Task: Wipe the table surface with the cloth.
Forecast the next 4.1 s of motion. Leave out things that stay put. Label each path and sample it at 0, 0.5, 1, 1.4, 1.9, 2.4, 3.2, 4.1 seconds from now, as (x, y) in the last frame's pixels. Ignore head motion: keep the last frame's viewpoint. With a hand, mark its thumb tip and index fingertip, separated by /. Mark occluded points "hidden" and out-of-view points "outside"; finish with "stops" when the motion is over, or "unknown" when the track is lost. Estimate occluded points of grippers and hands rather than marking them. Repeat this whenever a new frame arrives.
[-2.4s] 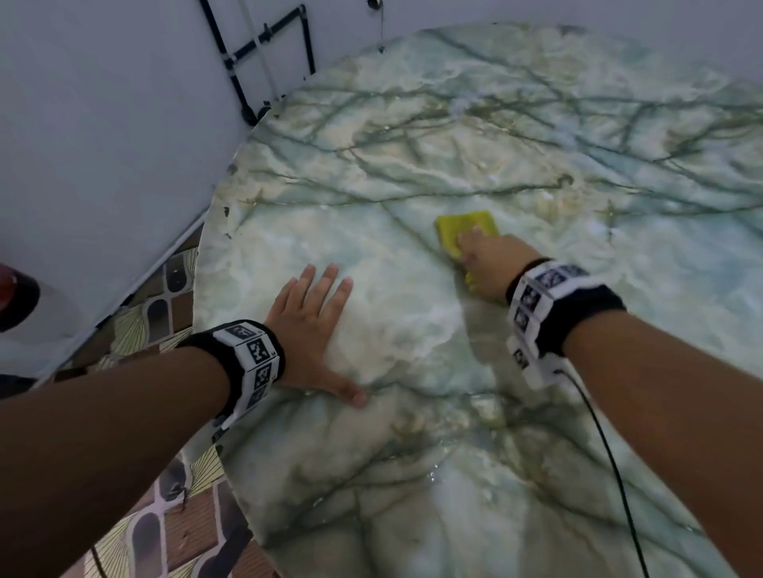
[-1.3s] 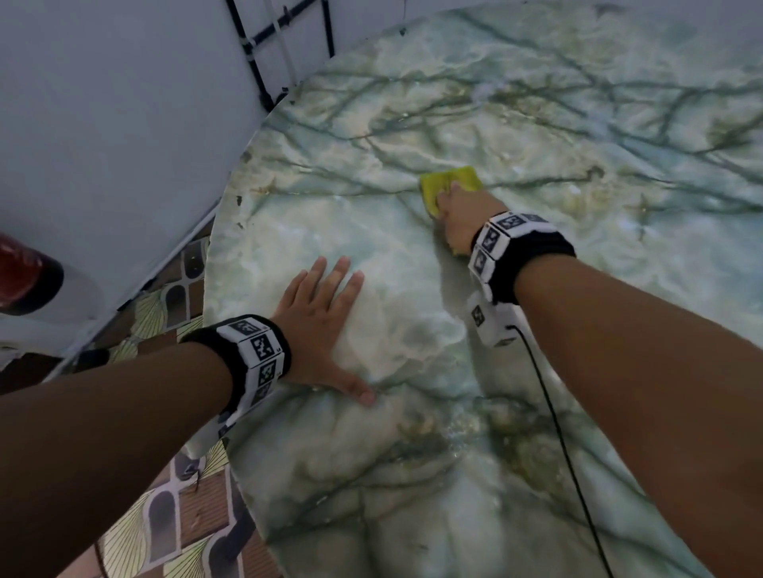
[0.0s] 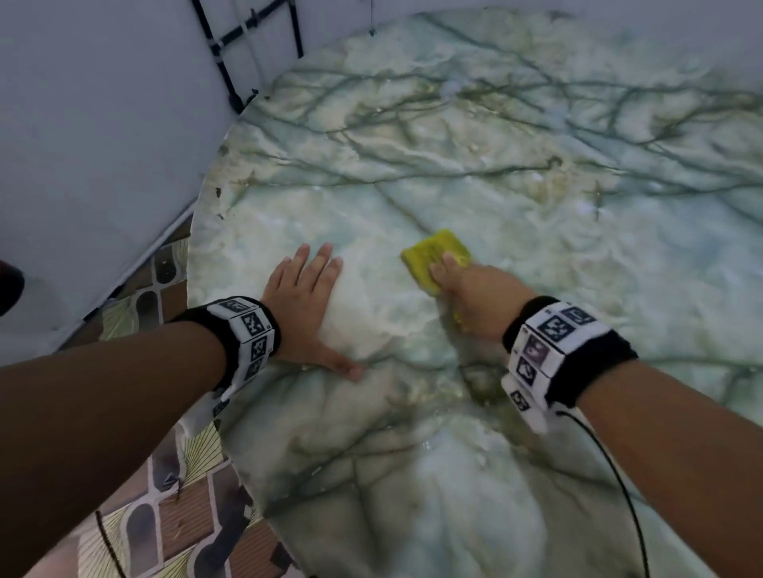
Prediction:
yellow cloth: (438, 261) (440, 302) (408, 315) (426, 276) (465, 303) (457, 341) (487, 431) (409, 494)
left hand: (364, 369)/(335, 255) (362, 371)/(339, 256) (362, 372)/(337, 256) (364, 374)/(340, 257) (360, 385)/(328, 274) (355, 473)/(326, 338) (355, 469)/(321, 333) (357, 475)/(321, 335)
right hand: (452, 299)/(428, 264) (460, 334)/(430, 298) (431, 347)/(402, 313) (433, 311)/(413, 280) (467, 345)/(451, 306) (465, 381)/(442, 344) (515, 464)/(475, 437) (451, 524)/(411, 506)

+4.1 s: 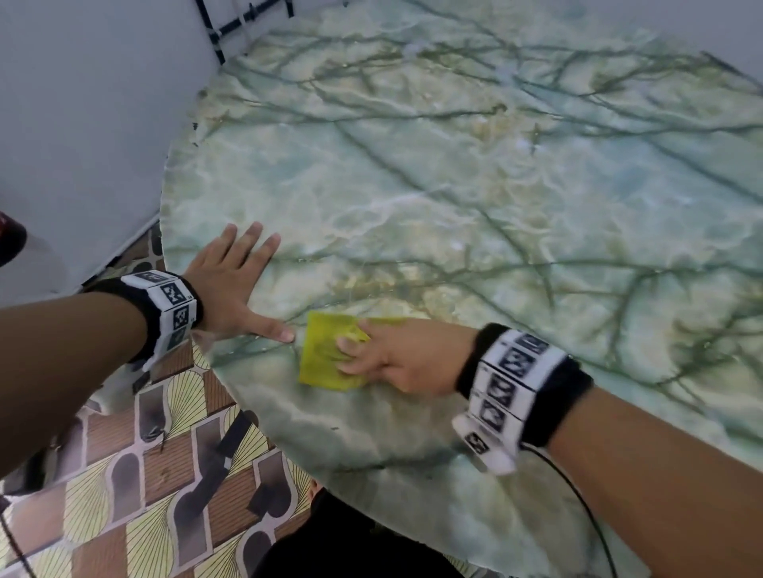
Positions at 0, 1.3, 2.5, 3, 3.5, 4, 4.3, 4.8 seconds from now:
yellow cloth: (337, 349) (390, 216) (286, 138) (277, 130) (273, 122) (281, 119) (334, 98) (308, 103)
left hand: (294, 333)/(276, 235) (296, 335)/(276, 236) (240, 201)/(240, 131) (234, 188)/(240, 132) (236, 194)/(239, 130) (237, 199)/(240, 132) (235, 193)/(240, 133) (226, 190)/(203, 135)
right hand: (371, 370)/(341, 363) (400, 239)/(380, 225) (292, 154)/(280, 138) (282, 147)/(271, 133) (279, 141)/(268, 127) (283, 137)/(276, 124) (332, 111)/(330, 100) (305, 116)/(305, 104)

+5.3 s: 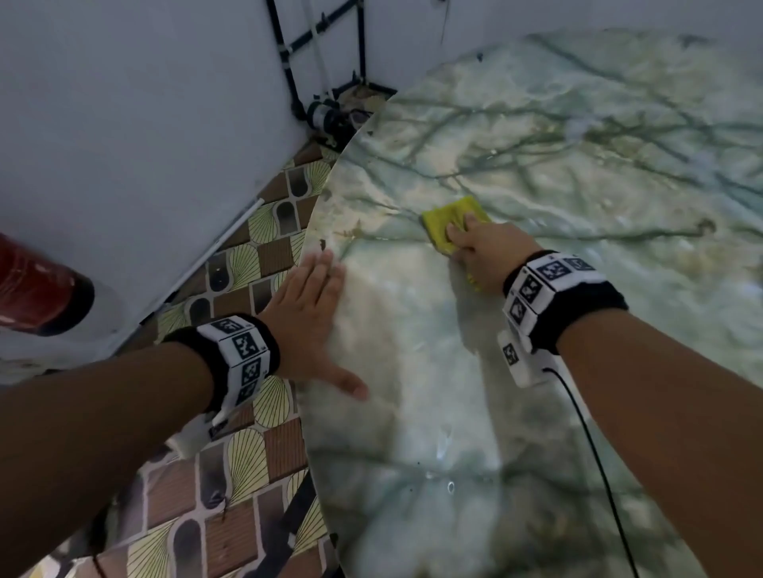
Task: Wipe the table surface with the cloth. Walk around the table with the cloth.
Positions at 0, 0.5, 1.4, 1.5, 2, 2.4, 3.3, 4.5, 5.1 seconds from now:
yellow cloth: (457, 226) (484, 299) (566, 497) (635, 452) (650, 492) (699, 494) (707, 502) outside outside
left hand: (372, 387)/(336, 261) (366, 400)/(337, 260) outside/(471, 388) outside/(472, 397) outside/(475, 400) outside/(478, 400) outside/(481, 402) unknown
right hand: (458, 248)/(447, 224) (497, 331)/(474, 296) (590, 542)/(548, 494) (652, 498)/(614, 449) (671, 538)/(630, 487) (717, 502)/(723, 473) (719, 477)/(752, 490) outside unknown

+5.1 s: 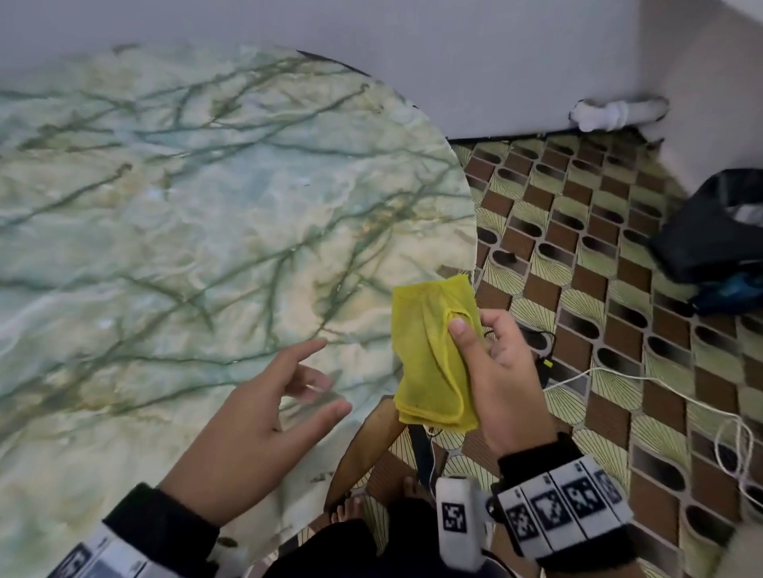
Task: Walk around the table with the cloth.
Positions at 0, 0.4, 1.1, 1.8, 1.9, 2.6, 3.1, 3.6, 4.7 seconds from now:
yellow cloth: (435, 352) (498, 293) (500, 204) (470, 113) (475, 90) (480, 5) outside outside outside
left hand: (342, 414)/(332, 347) (431, 335)/(403, 288) (450, 231)/(423, 201) (452, 115)/(423, 107) (456, 98)/(430, 89) (470, 2)/outside outside outside outside
right hand: (458, 318)/(460, 320) (516, 261)/(515, 261) (516, 171)/(516, 180) (476, 89)/(476, 96) (481, 68)/(481, 75) outside outside outside outside

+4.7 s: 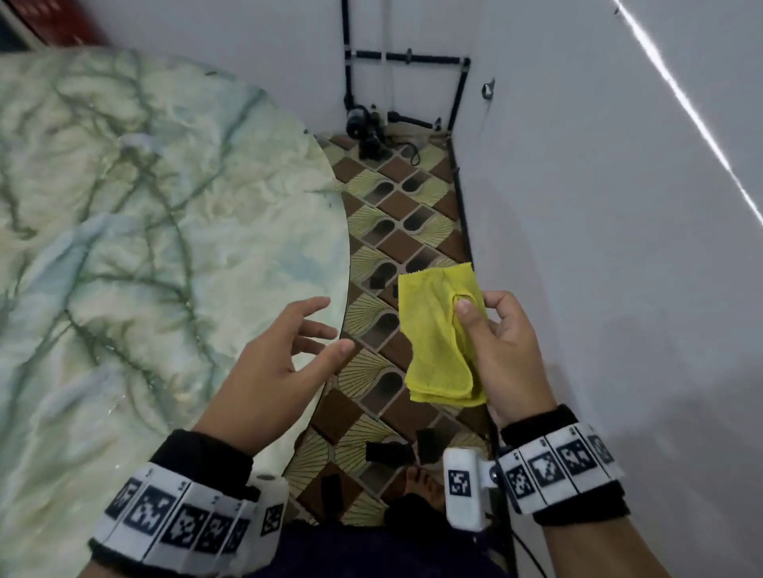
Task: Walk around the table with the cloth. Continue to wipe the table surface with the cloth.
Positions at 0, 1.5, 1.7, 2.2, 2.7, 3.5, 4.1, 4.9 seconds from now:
yellow cloth: (442, 334) (308, 55) (279, 50) (204, 64) (129, 69) (81, 113) (81, 143) (115, 143)
left hand: (349, 344)/(335, 302) (283, 62)/(253, 68) (260, 50)/(229, 62) (189, 71)/(155, 84) (153, 101)/(117, 119) (180, 147)/(84, 180) (179, 145)/(83, 178) (179, 148)/(86, 185)
right hand: (462, 299)/(465, 300) (298, 31)/(301, 35) (266, 25)/(268, 32) (185, 43)/(190, 46) (103, 52)/(109, 56) (102, 116)/(70, 121) (109, 137)/(77, 150) (135, 133)/(111, 149)

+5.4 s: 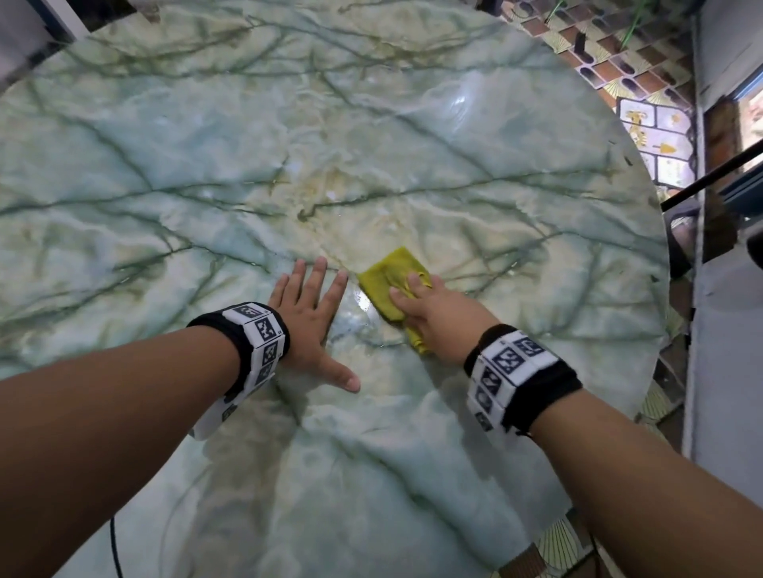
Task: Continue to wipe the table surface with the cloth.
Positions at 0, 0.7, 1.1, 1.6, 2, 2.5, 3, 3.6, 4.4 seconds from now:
yellow cloth: (396, 287) (450, 246) (424, 291) (420, 301) (404, 299) (418, 251) (438, 226) (439, 219) (458, 245)
right hand: (415, 315)/(391, 284) (456, 269)/(440, 239) (436, 320)/(414, 287) (438, 330)/(412, 300) (424, 335)/(396, 302) (436, 282)/(411, 253) (449, 255)/(428, 227) (447, 248)/(428, 221) (475, 267)/(446, 245)

